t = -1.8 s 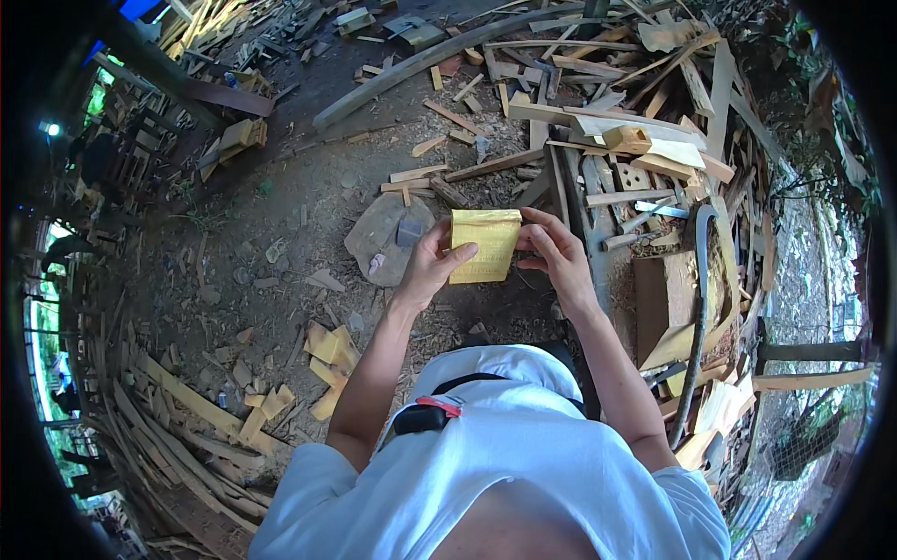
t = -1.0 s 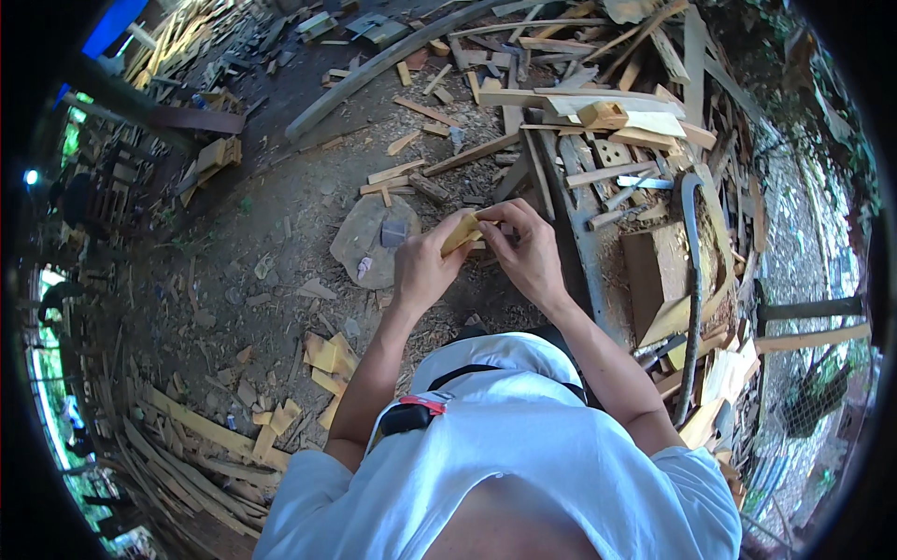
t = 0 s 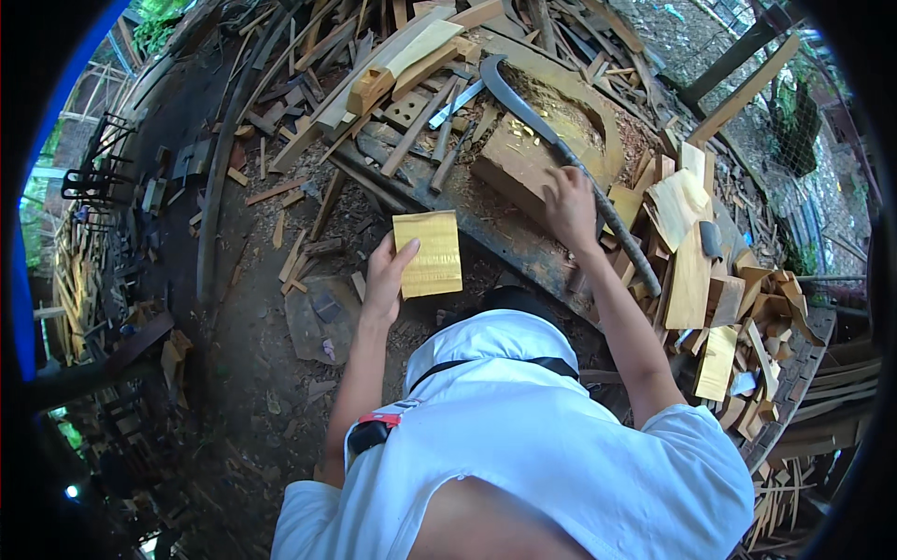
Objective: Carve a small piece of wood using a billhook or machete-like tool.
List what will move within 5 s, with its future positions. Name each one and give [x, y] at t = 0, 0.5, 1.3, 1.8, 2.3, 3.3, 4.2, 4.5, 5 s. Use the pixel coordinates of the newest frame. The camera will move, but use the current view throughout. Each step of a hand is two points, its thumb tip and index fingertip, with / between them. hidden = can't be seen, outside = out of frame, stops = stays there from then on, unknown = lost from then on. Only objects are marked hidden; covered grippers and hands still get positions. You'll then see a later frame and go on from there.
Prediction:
small square yellow wood piece: [429, 253] [474, 199] [500, 141] [500, 147] stops
long-handled billhook: [569, 157] [561, 162] [552, 184] [556, 187] [559, 186] [557, 199] [578, 171] [559, 198] [556, 200]
left hand: [417, 244]/[417, 230] [480, 202]/[464, 178] [496, 155]/[500, 125] [493, 161]/[492, 140] [494, 161]/[498, 139] [491, 160]/[492, 137] stops
right hand: [546, 188]/[549, 172] [558, 176]/[564, 160] [554, 195]/[556, 180] [561, 198]/[560, 178] [565, 196]/[557, 183] [562, 207]/[559, 188] [583, 187]/[580, 159] [569, 206]/[561, 191] [564, 208]/[559, 190]

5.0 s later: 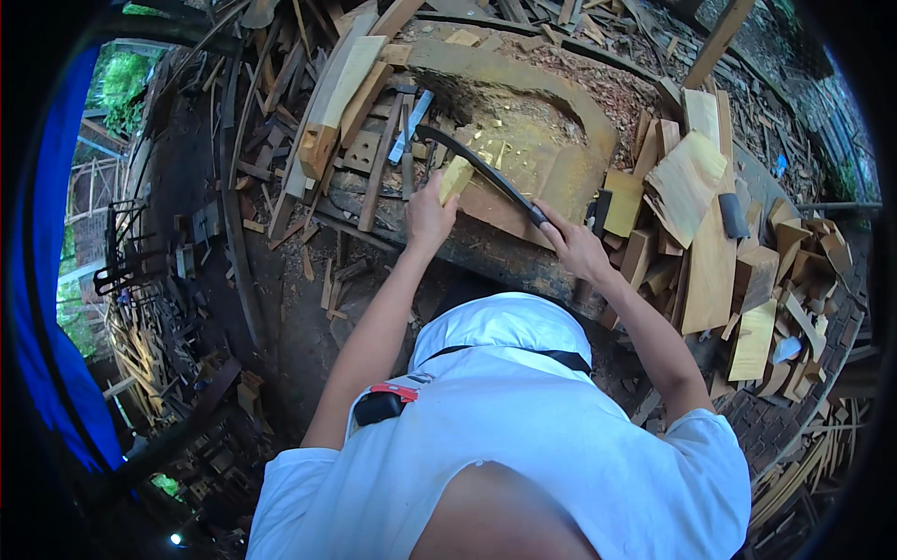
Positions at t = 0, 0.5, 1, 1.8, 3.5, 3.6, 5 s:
small square yellow wood piece: [455, 178] [452, 178] [450, 176] [446, 187] [483, 188] [484, 188] [440, 180]
long-handled billhook: [537, 216] [532, 212] [527, 209] [530, 204] [540, 172] [540, 172] [533, 165]
left hand: [455, 194]/[444, 168] [453, 193]/[442, 168] [452, 193]/[440, 169] [450, 199]/[440, 175] [439, 190]/[443, 173] [438, 189]/[442, 173] [442, 185]/[423, 173]
right hand: [545, 226]/[540, 201] [541, 223]/[536, 196] [534, 221]/[532, 197] [537, 215]/[532, 192] [528, 171]/[513, 187] [528, 172]/[512, 189] [534, 182]/[529, 153]

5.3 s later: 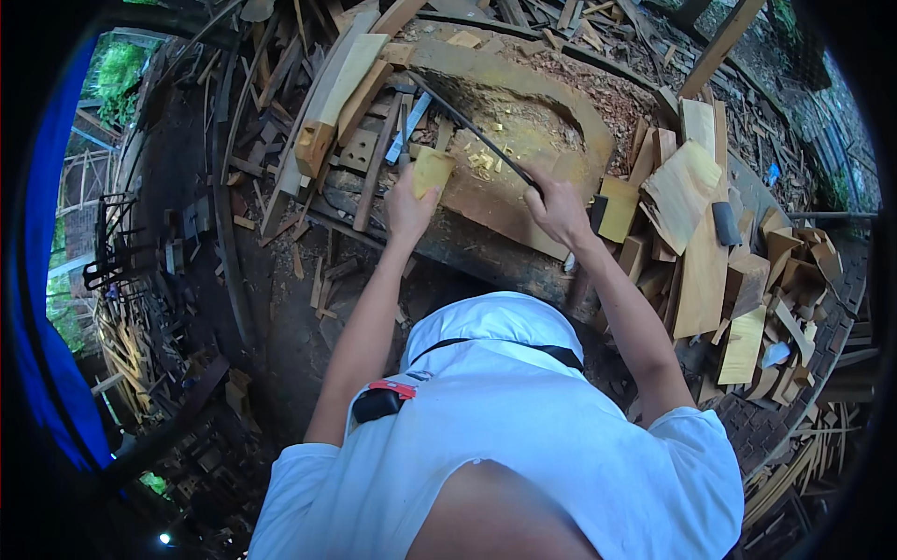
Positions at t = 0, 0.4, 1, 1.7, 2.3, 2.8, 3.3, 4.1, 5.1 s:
small square yellow wood piece: [432, 174] [435, 176] [435, 177] [436, 176] [436, 178] [436, 177] [426, 195] [440, 177] [433, 190]
long-handled billhook: [534, 186] [506, 196] [498, 176] [504, 185] [509, 188] [510, 195] [517, 199] [504, 185] [512, 206]
left hand: [441, 188]/[423, 168] [440, 194]/[425, 166] [439, 194]/[423, 167] [438, 196]/[426, 164] [437, 196]/[425, 165] [437, 195]/[426, 166] [433, 207]/[424, 186] [441, 196]/[428, 169] [441, 203]/[430, 178]
right hand: [525, 188]/[522, 170] [505, 205]/[499, 174] [504, 189]/[493, 151] [508, 188]/[493, 156] [508, 189]/[491, 162] [519, 201]/[499, 170] [515, 196]/[501, 169] [505, 194]/[492, 158] [519, 210]/[506, 179]

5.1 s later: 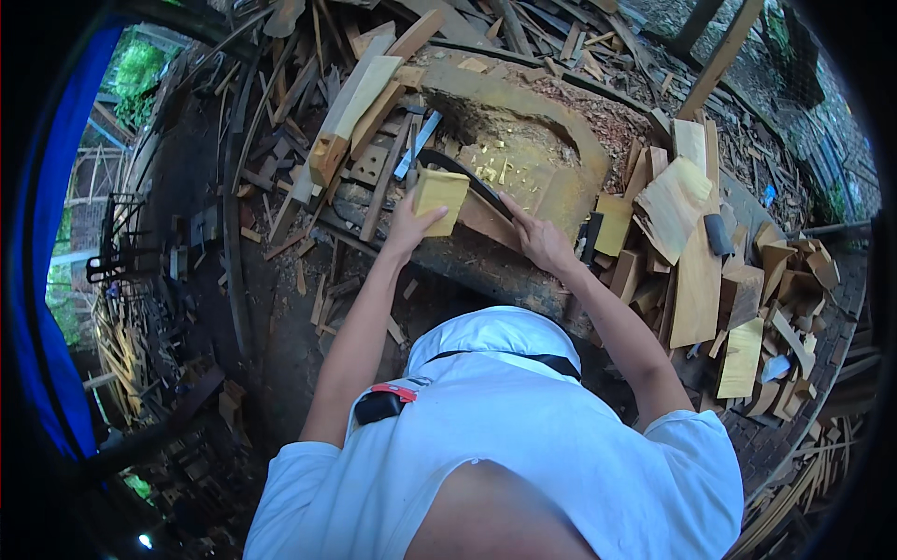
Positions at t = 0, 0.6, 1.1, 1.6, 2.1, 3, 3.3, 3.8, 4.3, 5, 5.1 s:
small square yellow wood piece: [440, 200] [444, 226] [456, 251] [452, 239] [455, 228] [452, 191] stops
long-handled billhook: [513, 217] [530, 176] [546, 186] [546, 186] [546, 186] [540, 180] [538, 179] [509, 207] [506, 200] [503, 186] [501, 196]
left hand: [446, 213]/[438, 189] [444, 242]/[445, 216] [444, 225]/[468, 222] [428, 224]/[450, 206] [444, 215]/[444, 186] [454, 201]/[440, 176] [455, 199]/[443, 175] [450, 203]/[440, 185] [451, 205]/[441, 189] stops
right hand: [520, 222]/[509, 193] [533, 189]/[519, 168] [480, 225]/[450, 183] [479, 248]/[475, 225] [473, 237]/[467, 223] [534, 194]/[532, 175] [534, 191]/[528, 168] [510, 219]/[502, 190] [513, 219]/[501, 186] [507, 205]/[497, 164] [511, 215]/[499, 180]

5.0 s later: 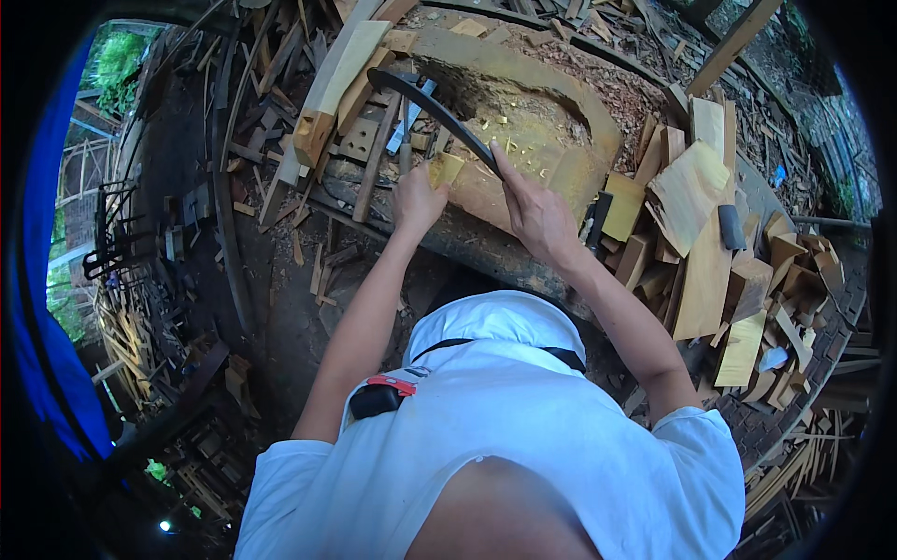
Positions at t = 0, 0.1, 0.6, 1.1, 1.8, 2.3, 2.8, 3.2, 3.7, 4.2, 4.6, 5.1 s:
right hand: [510, 191]/[499, 147] [514, 199]/[501, 161] [513, 190]/[497, 151] [511, 189]/[495, 148] [512, 174]/[503, 130] [513, 190]/[495, 150] [516, 201]/[501, 164] [513, 201]/[502, 165] [510, 196]/[506, 160] [506, 199]/[497, 155] [507, 191]/[496, 141] [506, 196]/[496, 146]

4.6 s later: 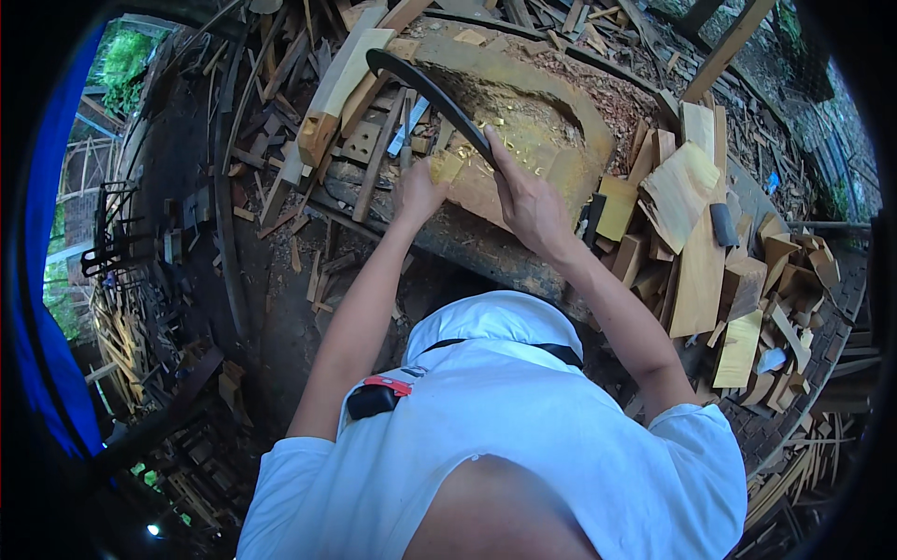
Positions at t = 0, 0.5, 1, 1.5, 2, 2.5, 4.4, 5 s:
small square yellow wood piece: [444, 168] [445, 168] [446, 168] [446, 169] [447, 167] [437, 185] [456, 203] [467, 193]
long-handled billhook: [500, 167] [503, 173] [505, 173] [503, 175] [503, 180] [513, 196] [549, 163] [549, 163]
left hand: [446, 180]/[437, 164] [448, 181]/[436, 167] [447, 182]/[435, 167] [447, 181]/[435, 168] [446, 182]/[434, 168] [444, 193]/[438, 175] [446, 186]/[446, 167] [460, 203]/[456, 169]
right hand: [504, 186]/[494, 138] [504, 191]/[494, 142] [504, 190]/[496, 146] [503, 191]/[493, 146] [505, 195]/[495, 153] [517, 199]/[503, 165] [498, 170]/[485, 160] [512, 172]/[497, 169]

